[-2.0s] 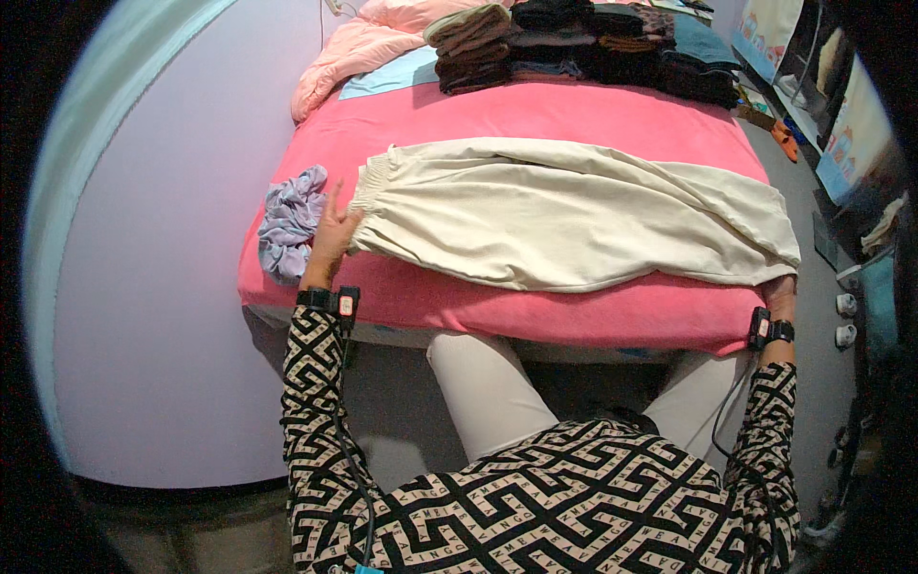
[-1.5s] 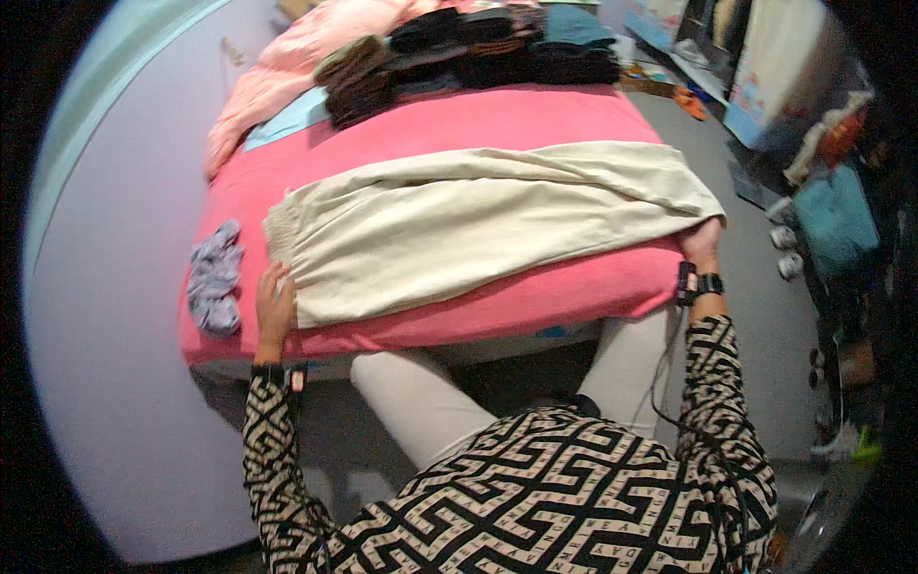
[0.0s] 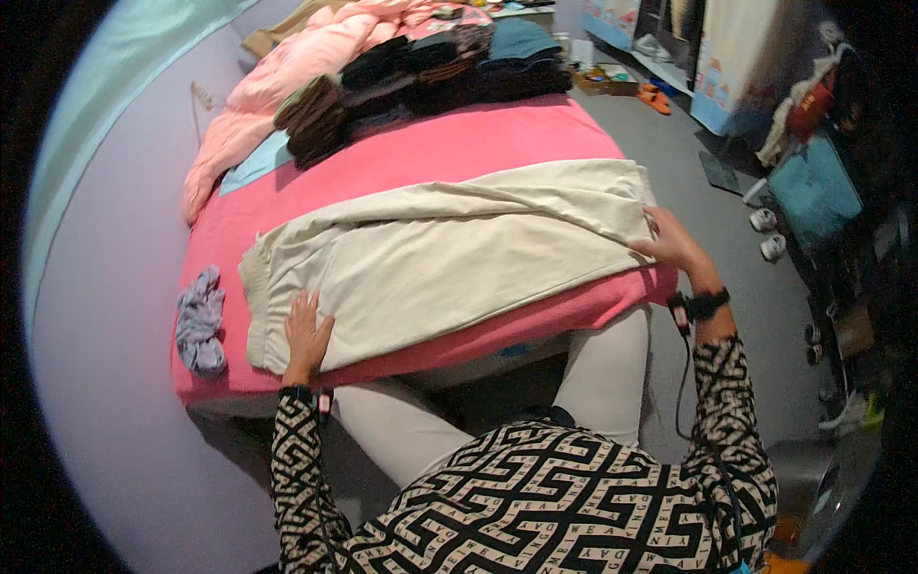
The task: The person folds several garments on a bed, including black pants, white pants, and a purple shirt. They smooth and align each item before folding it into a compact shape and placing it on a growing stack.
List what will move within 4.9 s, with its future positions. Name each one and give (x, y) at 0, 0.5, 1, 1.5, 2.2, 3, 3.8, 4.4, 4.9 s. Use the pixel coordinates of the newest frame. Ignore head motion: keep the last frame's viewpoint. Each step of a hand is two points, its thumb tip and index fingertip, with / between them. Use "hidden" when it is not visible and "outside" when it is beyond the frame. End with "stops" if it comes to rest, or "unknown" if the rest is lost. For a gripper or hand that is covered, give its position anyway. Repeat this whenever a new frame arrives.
cream white pants: (445, 261) (444, 261) (443, 287) (461, 289) (465, 276) (523, 274) (488, 274) (482, 280) (450, 281)
left hand: (331, 321)/(314, 293) (341, 308)/(331, 279) (301, 244)/(301, 236) (322, 234)/(333, 219) (332, 340)/(332, 329) (350, 351)/(353, 343) (387, 363)/(396, 342) (392, 373)/(391, 368) (409, 360)/(403, 359)
right hand: (632, 244)/(641, 210) (654, 135)/(647, 143) (661, 65)/(648, 53) (790, 104)/(777, 78) (687, 235)/(683, 225) (694, 248)/(687, 243) (641, 253)/(641, 243) (642, 185)/(646, 185) (605, 179)/(609, 155)

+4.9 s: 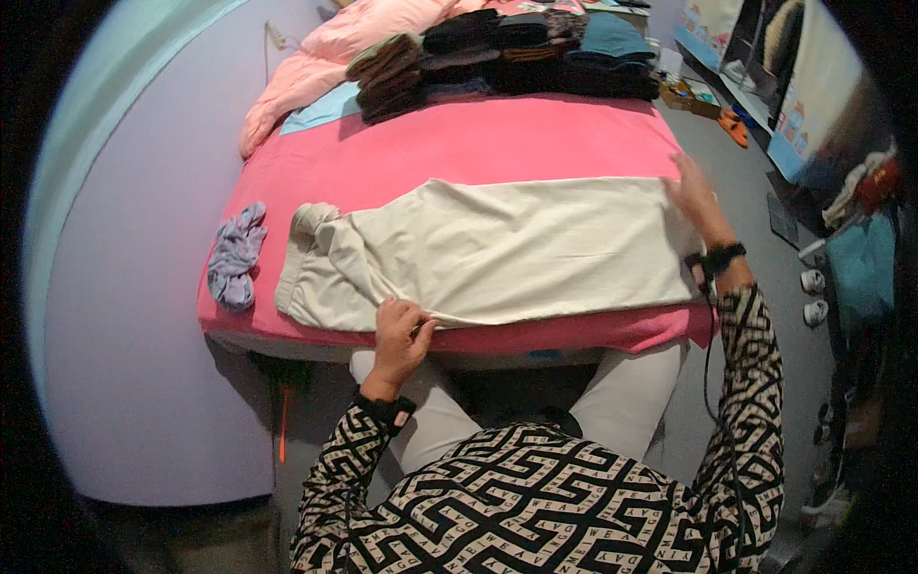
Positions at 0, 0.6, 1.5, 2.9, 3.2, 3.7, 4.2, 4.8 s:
left hand: (434, 324)/(427, 322) (426, 334)/(427, 324) (327, 233)/(319, 217) (291, 296)/(280, 279) (285, 286)/(275, 275) (326, 271)/(313, 244) (327, 262)/(314, 236) (343, 267)/(336, 237)
right hand: (664, 183)/(670, 161) (442, 246)/(447, 226) (435, 245)/(441, 216) (433, 245)/(439, 217) unknown

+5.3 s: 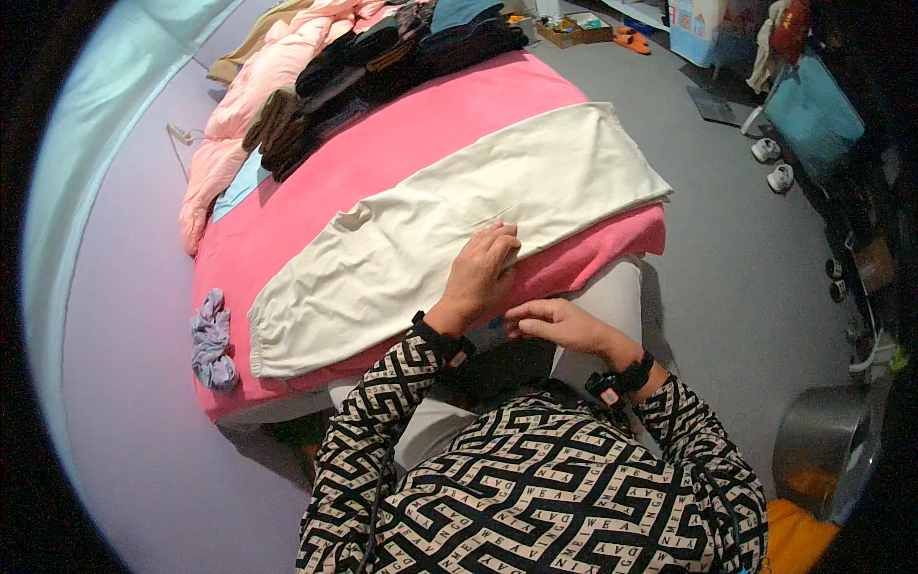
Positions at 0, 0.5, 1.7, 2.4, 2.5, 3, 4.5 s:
cream white pants: (452, 230) (441, 238) (383, 278) (382, 278) (381, 277) (458, 232) (453, 243)
left hand: (510, 257)/(519, 241) (485, 248)/(474, 215) (442, 236)/(452, 213) (472, 285)/(476, 270) (474, 290)/(477, 275) (580, 291)/(601, 276) (566, 250)/(563, 239)
right hand: (520, 325)/(506, 318) (555, 236)/(552, 219) (341, 311)/(336, 295) (419, 180)/(429, 185) (416, 178)/(426, 182) (543, 127)/(545, 134) (549, 128)/(551, 119)

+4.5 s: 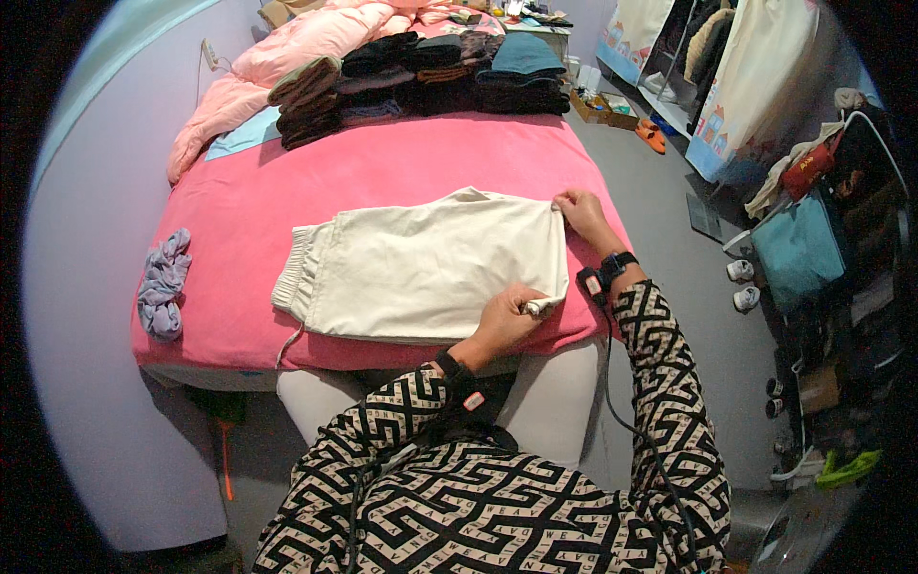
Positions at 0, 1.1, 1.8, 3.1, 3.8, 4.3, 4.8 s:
cream white pants: (430, 270) (428, 269) (424, 270) (424, 260) (434, 271) (361, 266) (370, 261)
left hand: (545, 312)/(545, 301) (544, 314)/(546, 305) (541, 317)/(542, 309) (533, 295)/(525, 264) (417, 223)/(421, 216) (393, 248)/(420, 233) (389, 260)/(415, 242)
right hand: (560, 198)/(564, 190) (564, 213)/(567, 212) (564, 175)/(563, 175) (549, 181)/(545, 193) (560, 269)/(565, 232) (301, 249)/(305, 214) (401, 247)/(405, 219)

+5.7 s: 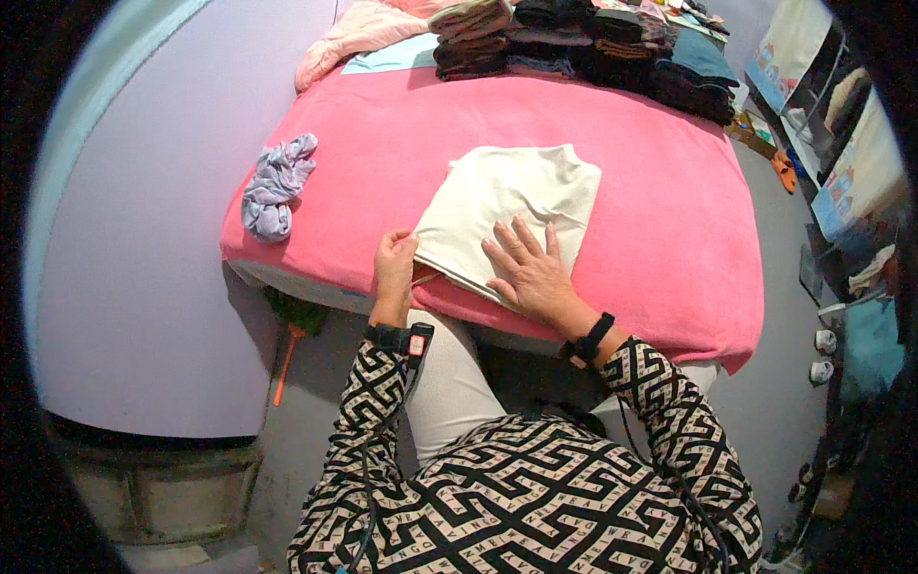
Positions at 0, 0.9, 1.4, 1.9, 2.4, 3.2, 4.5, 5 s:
left hand: (416, 236)/(413, 231) (494, 247)/(486, 212) (501, 250)/(489, 216) stops
right hand: (492, 282)/(489, 241) (499, 232)/(494, 217) (500, 230)/(502, 208) (508, 214)/(509, 201) (517, 206)/(512, 202) (520, 199)/(521, 193) (509, 229)/(525, 198) (511, 231)/(526, 200)

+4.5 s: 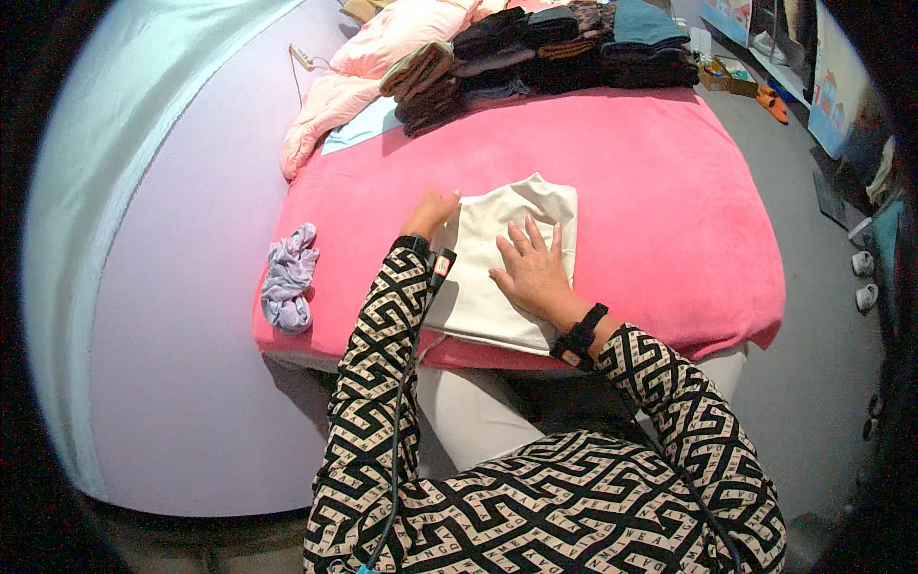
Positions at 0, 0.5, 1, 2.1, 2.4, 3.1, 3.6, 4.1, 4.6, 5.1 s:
cream white pants: (502, 265) (505, 267) (500, 267) (498, 267) (498, 262) (510, 265) (510, 265) (497, 262) (537, 261) (548, 270)
left hand: (460, 194)/(448, 202) (460, 205)/(463, 191) (472, 206)/(479, 193) (460, 202)/(448, 195) (464, 191)/(461, 181) (489, 237)/(482, 209) (478, 239)/(465, 207) (442, 282)/(442, 280) (480, 297)/(497, 293) (495, 295)/(509, 292)
right hand: (496, 272)/(504, 237) (497, 274)/(504, 240) (498, 274)/(504, 242) (497, 276)/(505, 245) (496, 272)/(503, 240) (499, 272)/(505, 241) (574, 259)/(585, 221) (548, 290)/(562, 251) (600, 234)/(592, 214) (615, 274)/(623, 252)

